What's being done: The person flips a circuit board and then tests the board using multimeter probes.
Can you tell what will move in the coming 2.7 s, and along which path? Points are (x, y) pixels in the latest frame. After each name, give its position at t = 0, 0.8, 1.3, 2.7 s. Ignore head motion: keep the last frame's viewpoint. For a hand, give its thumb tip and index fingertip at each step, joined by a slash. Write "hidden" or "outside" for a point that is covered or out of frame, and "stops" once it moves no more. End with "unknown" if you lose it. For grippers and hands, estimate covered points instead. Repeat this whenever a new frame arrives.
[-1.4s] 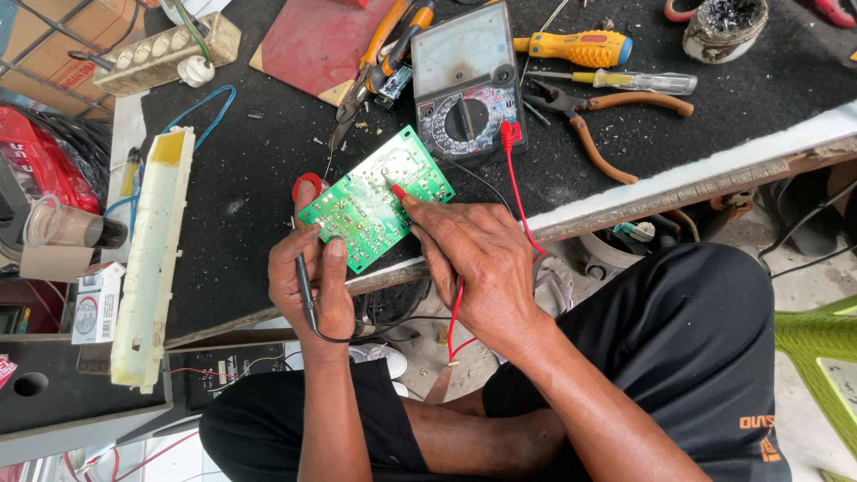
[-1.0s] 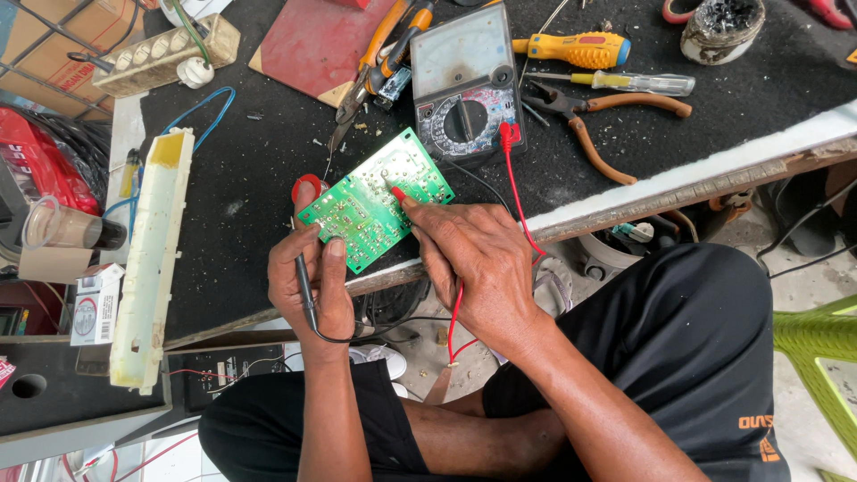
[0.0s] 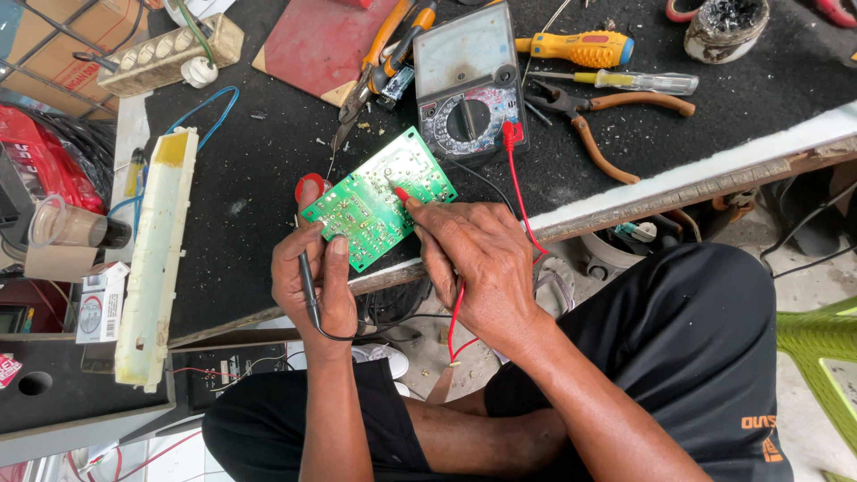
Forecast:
red multimeter probe: (404, 197) (412, 198) (424, 191) (424, 190)
black multimeter probe: (307, 277) (287, 261) (291, 271) (287, 284)
left hand: (342, 240)/(321, 229) (296, 257)/(262, 205) (291, 261)/(284, 194) (298, 247)/(295, 191)
right hand: (421, 229)/(408, 213) (392, 251)/(392, 217) stops

